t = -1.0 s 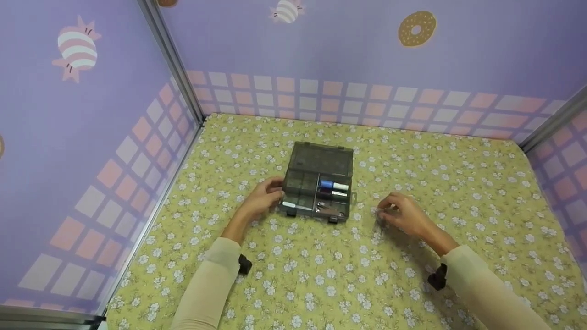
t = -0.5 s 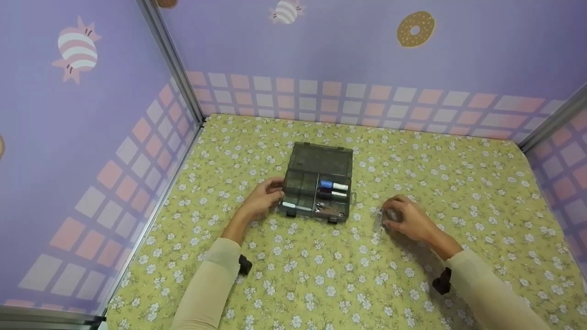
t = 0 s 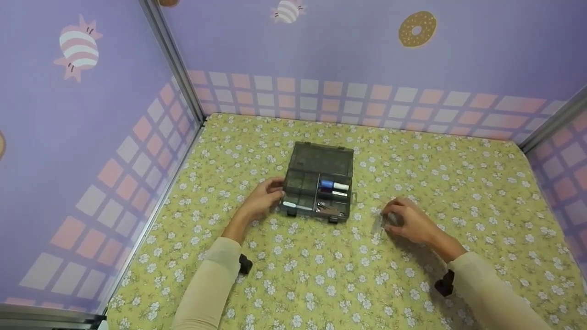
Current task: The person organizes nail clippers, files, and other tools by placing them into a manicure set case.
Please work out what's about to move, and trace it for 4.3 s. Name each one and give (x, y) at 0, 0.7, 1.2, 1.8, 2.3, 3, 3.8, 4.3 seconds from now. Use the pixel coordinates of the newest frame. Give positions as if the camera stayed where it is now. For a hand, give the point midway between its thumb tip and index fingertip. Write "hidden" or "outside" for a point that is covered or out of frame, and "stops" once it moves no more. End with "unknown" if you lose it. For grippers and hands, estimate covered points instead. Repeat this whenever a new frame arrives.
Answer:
metal tweezers: (381, 221) (377, 224) (371, 216) (341, 187) (313, 174) (302, 182) hidden hidden
right hand: (379, 217) (379, 229) (371, 207) (345, 184) (320, 174) (304, 177) (347, 190) (367, 208)

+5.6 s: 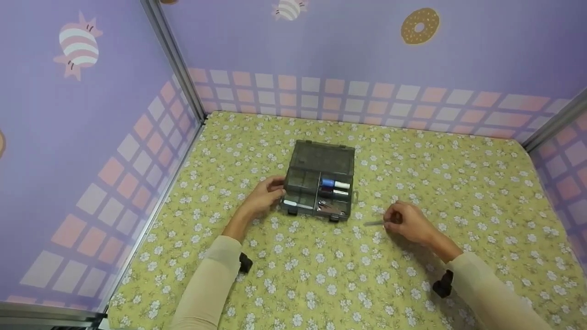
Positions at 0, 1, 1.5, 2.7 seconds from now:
flat metal nail file: (374, 223) (353, 193) (320, 173) (303, 180)
right hand: (381, 219) (360, 194) (327, 175) (306, 175)

